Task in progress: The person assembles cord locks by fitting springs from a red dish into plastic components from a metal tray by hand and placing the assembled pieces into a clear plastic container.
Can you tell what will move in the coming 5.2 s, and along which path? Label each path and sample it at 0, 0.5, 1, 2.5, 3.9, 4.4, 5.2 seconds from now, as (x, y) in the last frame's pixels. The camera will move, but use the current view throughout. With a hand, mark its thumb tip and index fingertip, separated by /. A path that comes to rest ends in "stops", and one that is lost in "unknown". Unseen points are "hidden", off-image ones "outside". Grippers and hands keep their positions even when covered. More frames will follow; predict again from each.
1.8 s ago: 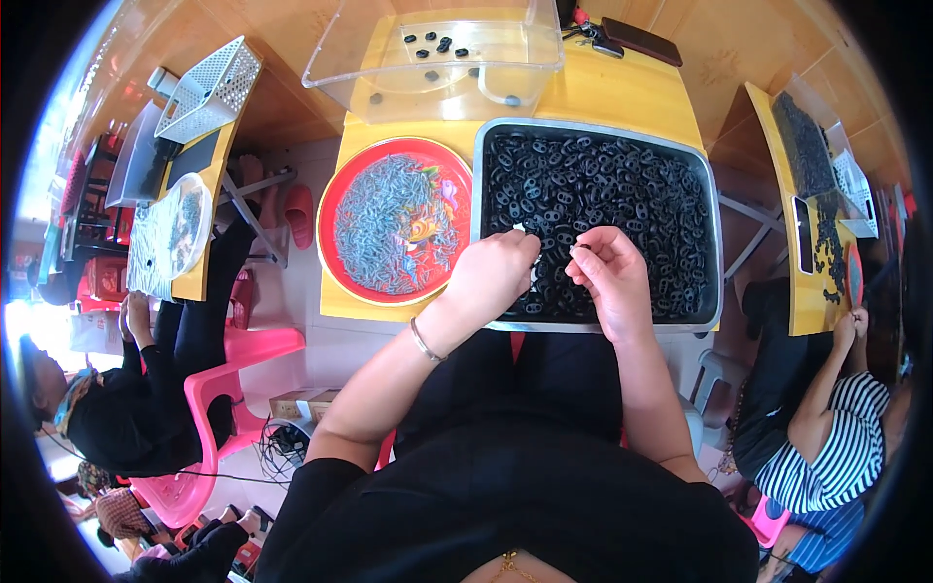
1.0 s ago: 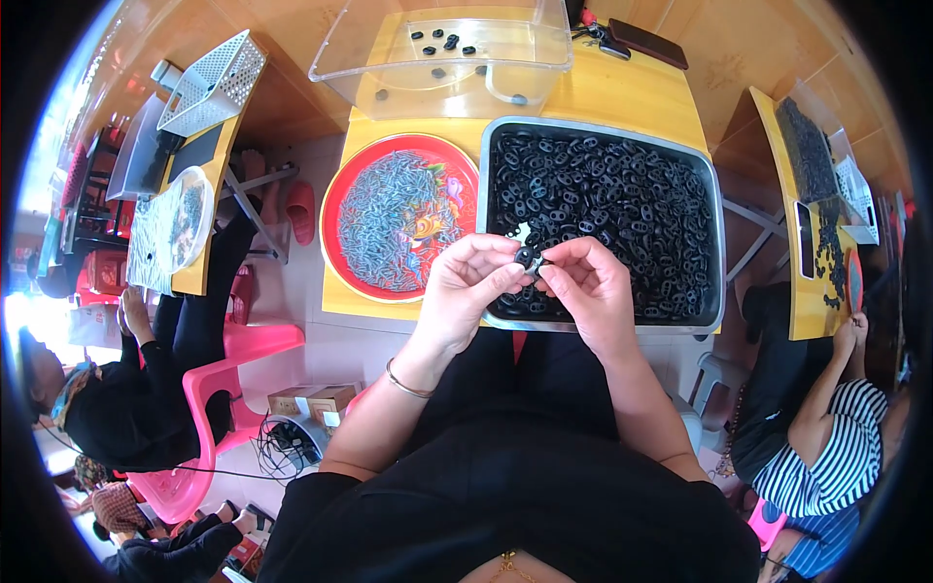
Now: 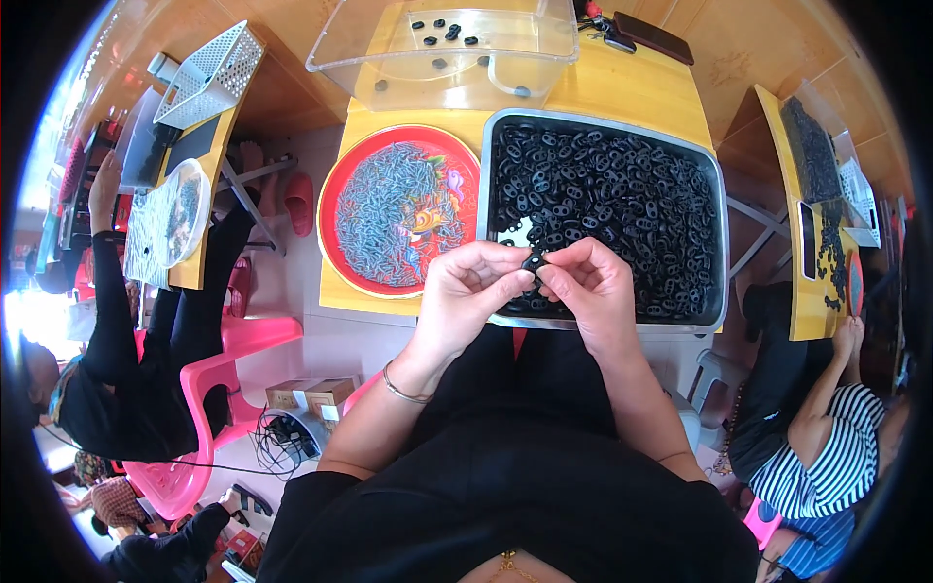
black oval cord lock housing: (534, 262) (533, 269) (529, 277) (444, 35) stops
small metal spring: hidden hidden hidden hidden (489, 253) (521, 257) (532, 258)
left hand: (528, 273)/(528, 250) (526, 279)/(530, 256) (513, 274)/(509, 255) (450, 201)/(452, 193) (482, 255)/(489, 243) (515, 255)/(524, 248) (530, 254)/(532, 244)
right hand: (549, 269)/(554, 259) (548, 272)/(554, 265) (528, 298)/(524, 249) (569, 254)/(561, 248) (524, 263)/(522, 259) (545, 257)/(540, 237) (551, 252)/(547, 239)

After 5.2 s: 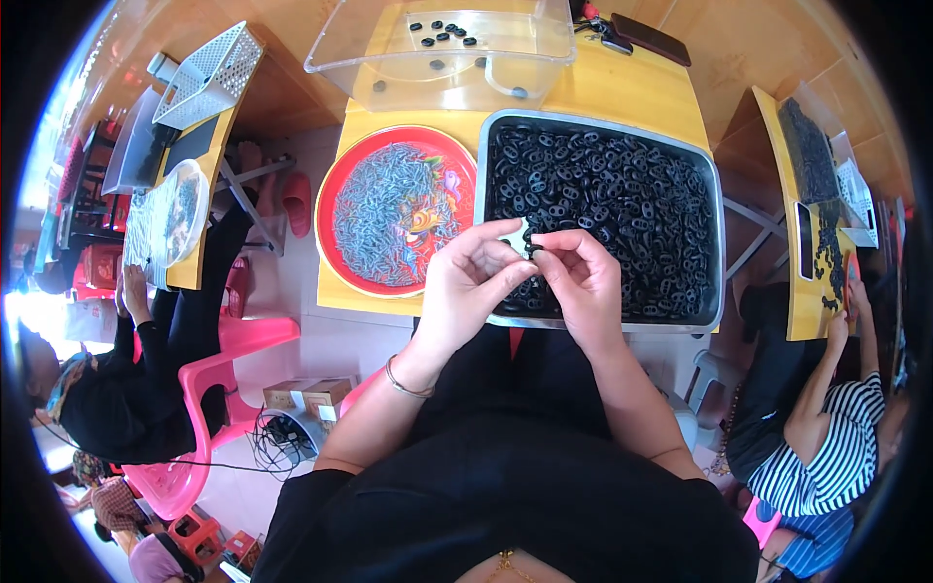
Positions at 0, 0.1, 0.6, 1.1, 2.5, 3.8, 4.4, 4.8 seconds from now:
black oval cord lock housing: hidden hidden hidden hidden (504, 256) (512, 263) (520, 272) (520, 275)
left hand: (525, 254)/(527, 244) (522, 250)/(523, 246) (518, 253)/(520, 254) (512, 262)/(518, 252) (488, 248)/(506, 231) (509, 271)/(508, 243) (511, 280)/(519, 252) (513, 286)/(520, 256)
right hand: (546, 252)/(542, 239) (546, 252)/(544, 237) (540, 259)/(537, 243) (536, 260)/(532, 247) (559, 258)/(554, 246) (542, 265)/(540, 252) (538, 275)/(538, 263) (539, 279)/(538, 269)

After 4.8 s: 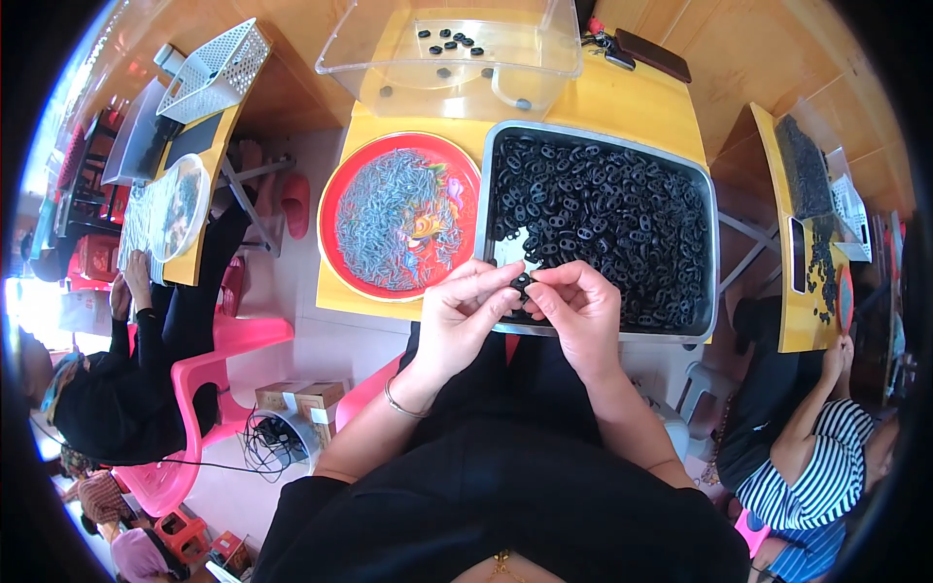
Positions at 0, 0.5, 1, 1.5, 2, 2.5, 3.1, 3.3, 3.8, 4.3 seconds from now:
black oval cord lock housing: (520, 281) (519, 278) (522, 283) (523, 286) (526, 306) (527, 305) (525, 126) (472, 12) (478, 53) (478, 53)
left hand: (515, 292)/(523, 262) (513, 290)/(521, 259) (511, 295)/(517, 270) (513, 295)/(521, 271) (510, 298)/(506, 254) (510, 297)/(512, 257) (517, 126)/(513, 120) (471, 7)/outside (421, 249)/(422, 242) (418, 241)/(430, 229)
right hand: (541, 285)/(539, 276) (537, 286)/(543, 279) (537, 291)/(545, 285) (538, 290)/(547, 286) (516, 328)/(513, 291) (518, 325)/(514, 295) (558, 245)/(556, 212) (552, 257)/(546, 237) (551, 264)/(545, 258) (546, 256)/(548, 251)

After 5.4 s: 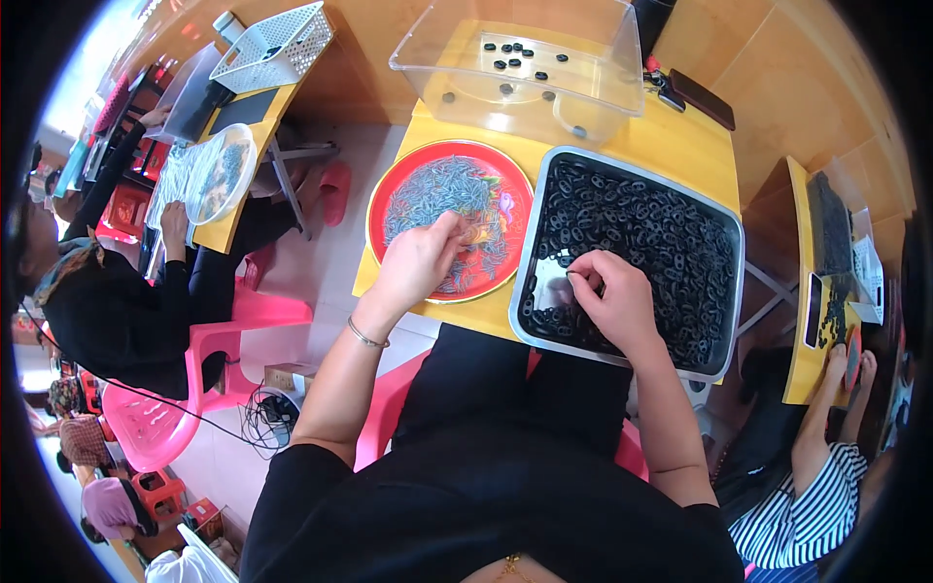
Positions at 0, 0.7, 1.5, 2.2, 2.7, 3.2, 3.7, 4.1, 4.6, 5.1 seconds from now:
black cord lock plunger: hidden (545, 266) hidden hidden (611, 298) (589, 305) (590, 295) (594, 290) (592, 285) (586, 289)
small metal spring: (469, 223) (480, 238) (468, 248) (564, 287) (573, 309) (576, 307) (579, 295) (584, 291) stops
left hand: (462, 236)/(465, 223) (475, 238)/(477, 237) (465, 238)/(466, 249) (560, 282)/(564, 282) (571, 308)/(573, 302) (573, 306)/(578, 301) (576, 292)/(579, 288) stops
right hand: (582, 276)/(586, 273) (559, 248)/(548, 252) (496, 257)/(494, 245) (616, 268)/(604, 243) (615, 300)/(608, 274) (603, 303)/(596, 291) (607, 293)/(605, 287) (602, 294)/(604, 276) stops

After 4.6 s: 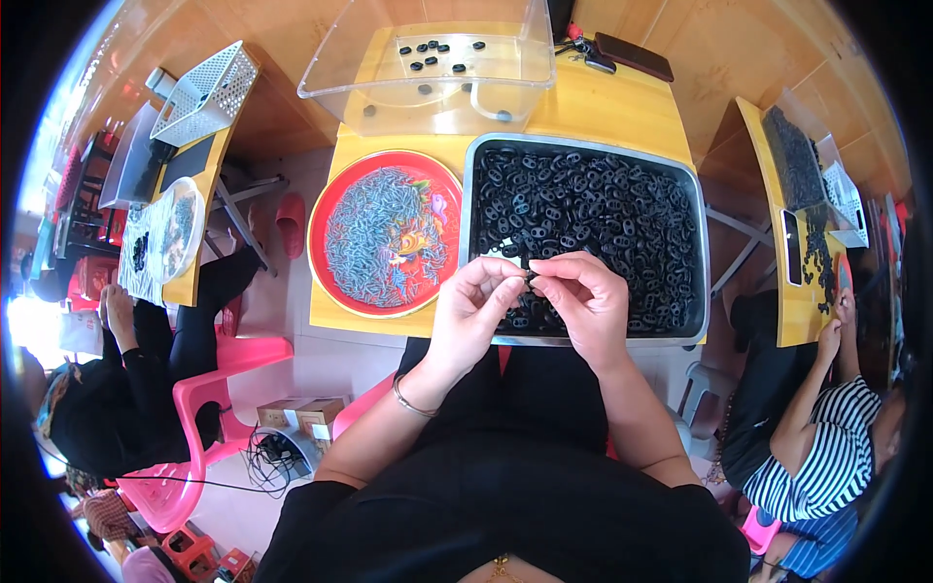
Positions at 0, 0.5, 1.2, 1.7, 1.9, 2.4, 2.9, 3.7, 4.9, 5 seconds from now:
black cord lock plunger: (532, 274) (528, 279) (530, 267) (560, 249) (562, 252) (560, 257) (547, 273) hidden hidden hidden
small metal spring: (525, 278) (525, 276) (524, 272) (553, 249) (555, 251) (553, 258) hidden hidden hidden hidden
left hand: (520, 277)/(524, 272) (518, 278)/(520, 275) (518, 269)/(521, 270) (506, 265)/(507, 254) (513, 280)/(517, 268) (509, 313)/(513, 294) (525, 284)/(526, 274) (517, 284)/(524, 261) (515, 285)/(518, 267) (514, 282)/(508, 261)
right hand: (546, 278)/(542, 262) (542, 281)/(536, 265) (547, 272)/(538, 253) (572, 249)/(566, 233) (573, 252)/(569, 240) (567, 258)/(566, 248) (555, 280)/(553, 262) (543, 283)/(544, 268) (524, 305)/(519, 264) (522, 310)/(515, 272)

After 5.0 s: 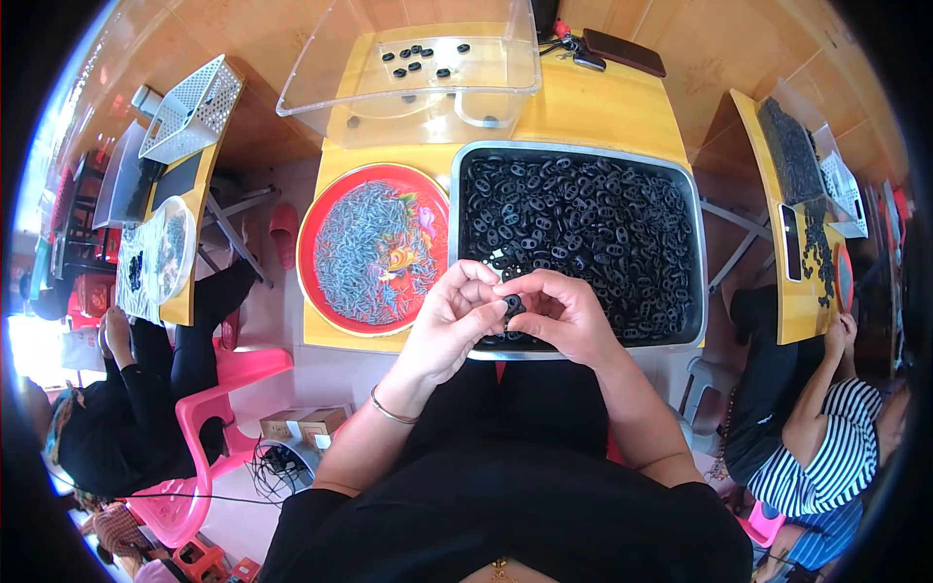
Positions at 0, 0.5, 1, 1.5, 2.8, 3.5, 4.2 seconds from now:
black oval cord lock housing: (513, 305) (517, 310) (520, 267) (399, 56) stops
black cord lock plunger: hidden hidden hidden hidden (500, 279) (505, 279) (521, 270)
small metal spring: hidden hidden hidden hidden (484, 277) (497, 284) (515, 270)
left hand: (503, 298)/(497, 276) (503, 304)/(499, 274) (509, 264)/(502, 236) (418, 167)/(418, 157) (477, 278)/(482, 268) (495, 282)/(489, 256) (510, 273)/(509, 270)
right hand: (513, 326)/(504, 287) (512, 325)/(509, 298) (517, 299)/(514, 256) (528, 293)/(522, 277) (508, 284)/(505, 273) (514, 285)/(509, 266) (535, 269)/(529, 259)

